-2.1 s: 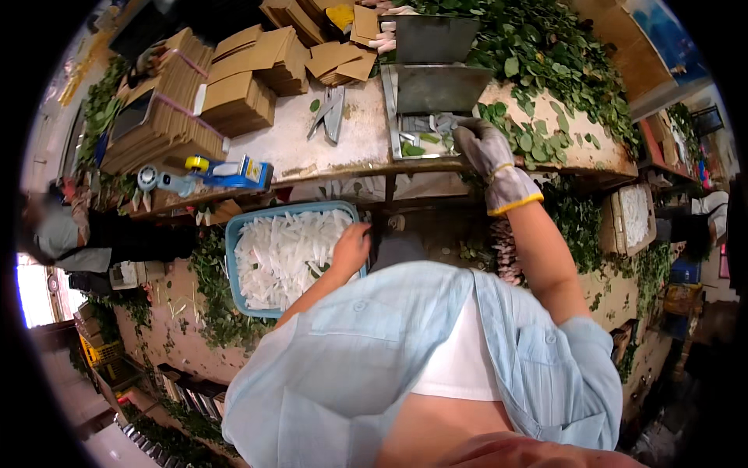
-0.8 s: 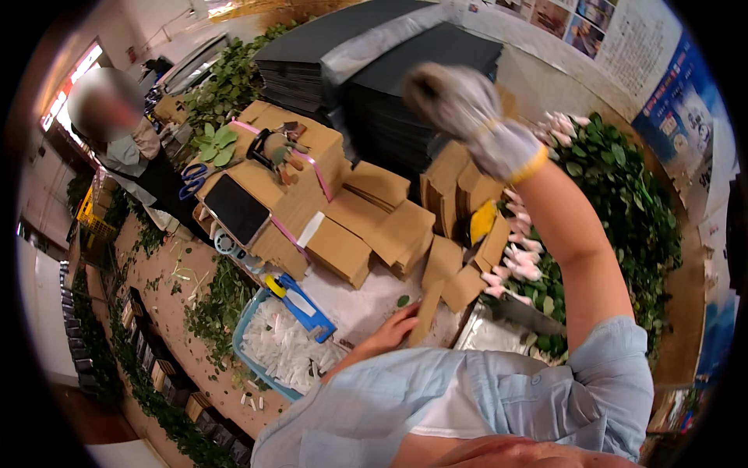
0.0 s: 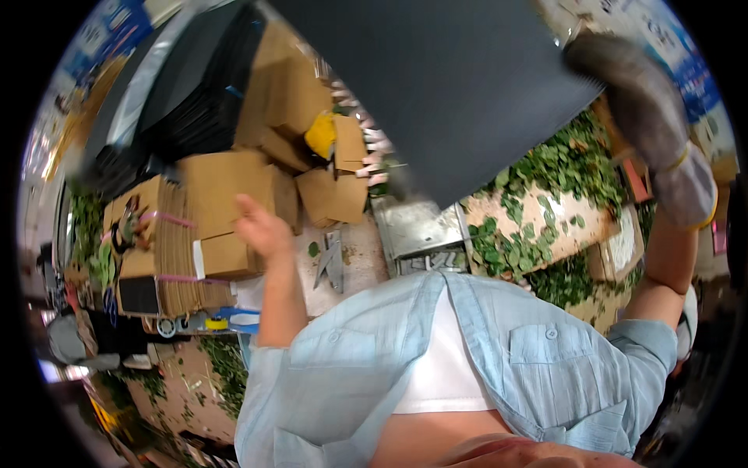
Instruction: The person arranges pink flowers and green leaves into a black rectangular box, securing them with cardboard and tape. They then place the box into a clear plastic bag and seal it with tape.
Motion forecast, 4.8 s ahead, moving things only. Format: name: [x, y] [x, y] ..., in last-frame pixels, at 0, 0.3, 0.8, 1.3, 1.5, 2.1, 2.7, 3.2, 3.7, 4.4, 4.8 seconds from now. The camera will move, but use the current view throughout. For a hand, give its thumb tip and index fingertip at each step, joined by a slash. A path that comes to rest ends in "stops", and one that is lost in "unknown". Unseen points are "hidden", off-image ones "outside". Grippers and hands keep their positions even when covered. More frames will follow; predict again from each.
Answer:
black corrugated wrapping sheet: [438, 82] [422, 194] [420, 201] [425, 224] [428, 214] [419, 215] [424, 211] [419, 223] [416, 218] [418, 198] [418, 198]
small brown cardboard piece: [222, 191] [428, 212] [413, 215] [498, 189] [404, 222] [400, 226] [398, 230] [400, 236] [398, 231] stops
bunch of pink roses: hidden hidden hidden hidden hidden hidden [405, 123] [408, 122] [407, 106] [590, 56] [494, 76]
left hand: [245, 196]/[262, 199] [416, 219]/[422, 221] [396, 243]/[398, 225] [397, 258]/[399, 226] [385, 252]/[383, 230] [398, 259]/[404, 215] [403, 250]/[408, 244] [402, 263]/[410, 250] [402, 256]/[408, 249] [391, 178]/[400, 161] [390, 139]/[390, 126]
right hand: [611, 74]/[584, 57] [552, 230]/[539, 232] [431, 210]/[429, 217] [511, 195]/[515, 191] [419, 229]/[423, 232] [428, 229]/[436, 222] [437, 178]/[427, 156] [412, 114]/[404, 107] [413, 108]/[404, 90] [593, 2]/outside [486, 78]/[468, 55]

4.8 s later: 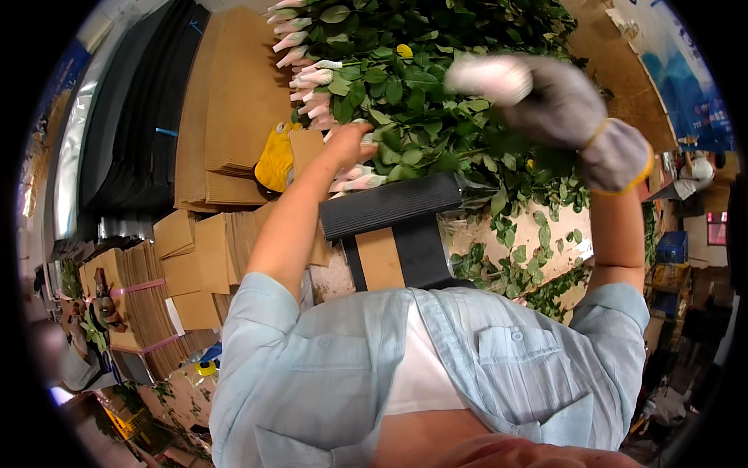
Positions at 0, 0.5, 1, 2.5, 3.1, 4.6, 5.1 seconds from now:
bunch of pink roses: [514, 99] [446, 89] [642, 29] [610, 27] [502, 27] [698, 98] [608, 154]
left hand: [371, 146]/[372, 129] [411, 80]/[421, 46] [333, 81]/[329, 60] [301, 73]/[309, 56] [327, 41]/[328, 10] [339, 121]/[338, 98] [298, 108]/[289, 64]
right hand: [504, 105]/[482, 68] [457, 79]/[435, 53] unknown

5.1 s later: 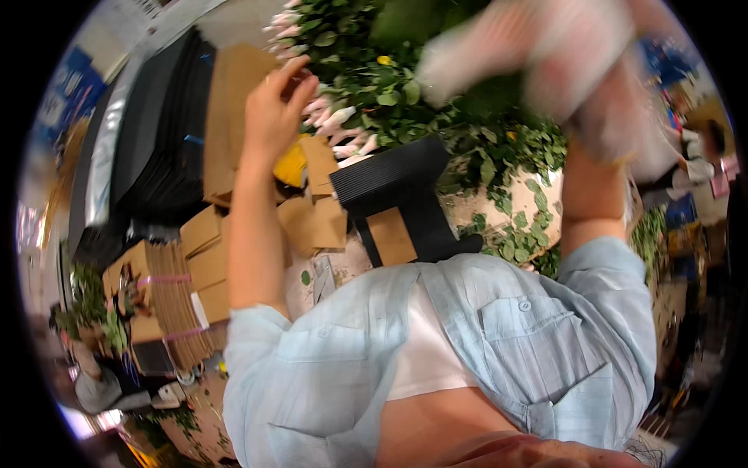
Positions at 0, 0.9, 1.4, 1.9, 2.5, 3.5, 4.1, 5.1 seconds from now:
bunch of pink roses: [526, 64] [388, 215] [349, 212] [342, 192] [396, 77] [420, 244] [415, 244] [413, 235]
left hand: [316, 91]/[306, 65] [351, 234]/[353, 250] [358, 301]/[337, 276] [340, 292]/[336, 262] [321, 306]/[304, 314] [401, 264]/[393, 246] [402, 269]/[401, 257] [403, 269]/[405, 249]
right hand: [452, 98]/[442, 45] [399, 210]/[365, 191] [373, 213]/[346, 196] [356, 201]/[332, 186] [396, 145]/[373, 127] [429, 249]/[424, 239] [430, 237]/[416, 229] [412, 220]/[416, 209]

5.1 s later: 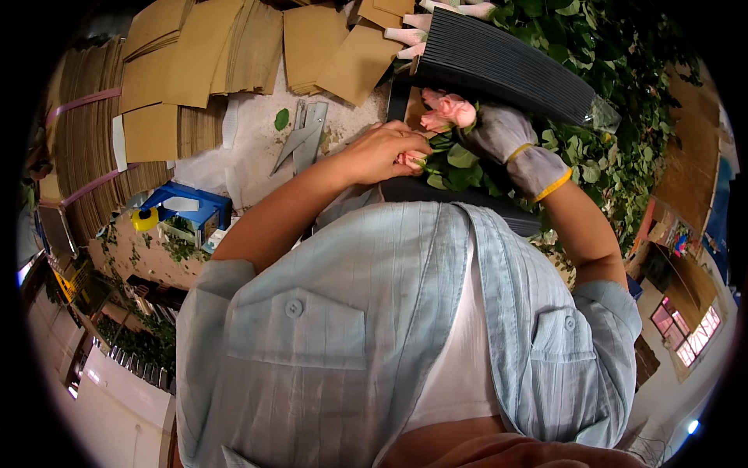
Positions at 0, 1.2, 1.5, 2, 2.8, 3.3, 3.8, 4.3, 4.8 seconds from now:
bunch of pink roses: [450, 140] [453, 144] [460, 150] [443, 152] [455, 142] [444, 146] [452, 144] [439, 140] [469, 151]
left hand: [412, 172]/[429, 150] [410, 174]/[417, 161] [407, 173]/[412, 162] [409, 168]/[419, 159] [406, 167]/[425, 149] [410, 159]/[418, 147] [414, 153]/[427, 125] [412, 155]/[424, 132] [421, 139]/[434, 122]
right hand: [461, 124]/[470, 113] [466, 151]/[467, 135] [477, 165]/[476, 150] [454, 155]/[436, 134] [470, 132]/[471, 121] [453, 137]/[443, 114] [476, 130]/[472, 106] [460, 126]/[440, 99] [639, 174]/[620, 138]

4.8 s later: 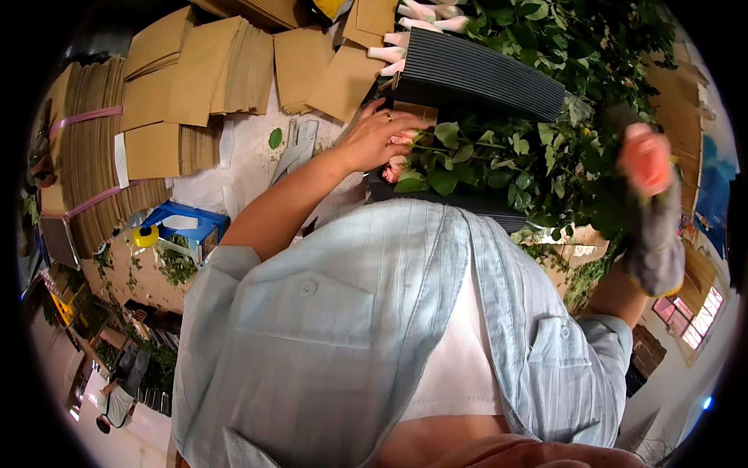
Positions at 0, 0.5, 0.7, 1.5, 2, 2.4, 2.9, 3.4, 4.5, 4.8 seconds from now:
black corrugated wrapping sheet: [467, 105] [467, 105] [467, 105] [467, 105] [467, 105] [441, 84] [436, 108] [466, 99] stops
bunch of pink roses: [450, 158] [448, 154] [457, 165] [440, 150] [445, 152] [443, 153] [437, 154] [439, 139] [424, 143] [420, 152]
left hand: [406, 152]/[417, 135] [396, 153]/[410, 130] [383, 148]/[405, 129] [400, 153]/[413, 130] [396, 153]/[412, 132] [398, 154]/[408, 134] [395, 162]/[401, 137] [366, 172]/[364, 158] [387, 139]/[383, 121] [402, 146]/[411, 118]
right hand: [611, 157]/[590, 128] [543, 177]/[536, 152] [506, 188]/[504, 168] [498, 138]/[494, 131] [509, 142]/[505, 134] [494, 119]/[487, 87] [478, 122]/[471, 96] [524, 181]/[502, 148] [451, 144]/[449, 138] [427, 132]/[431, 128]

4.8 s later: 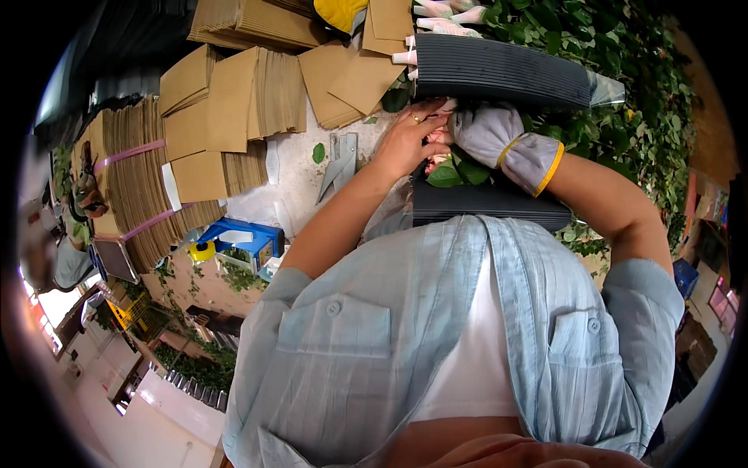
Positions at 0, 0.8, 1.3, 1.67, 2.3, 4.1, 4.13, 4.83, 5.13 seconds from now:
bunch of pink roses: [458, 152] [493, 145] [443, 206] hidden hidden hidden hidden hidden hidden
black corrugated wrapping sheet: hidden hidden [363, 26] [495, 91] [495, 104] [486, 98] [484, 95] [450, 65] [456, 81]
small brown cardboard piece: [392, 19] [392, 19] [392, 19] [392, 19] [381, 0] [460, 148] [460, 146] [446, 151] [442, 160]
left hand: [443, 147]/[447, 118] [449, 176]/[457, 130] [360, 143]/[416, 147] [435, 156]/[418, 156] [457, 184]/[468, 121] [448, 182]/[464, 126] [446, 183]/[463, 124] [424, 185]/[441, 161] [422, 179]/[441, 128]
right hand: [466, 130]/[469, 125] outside [513, 136]/[495, 114] [487, 152]/[463, 136] outside [491, 163]/[495, 151] [497, 171]/[500, 153] [520, 97]/[502, 70] [577, 64]/[561, 42]

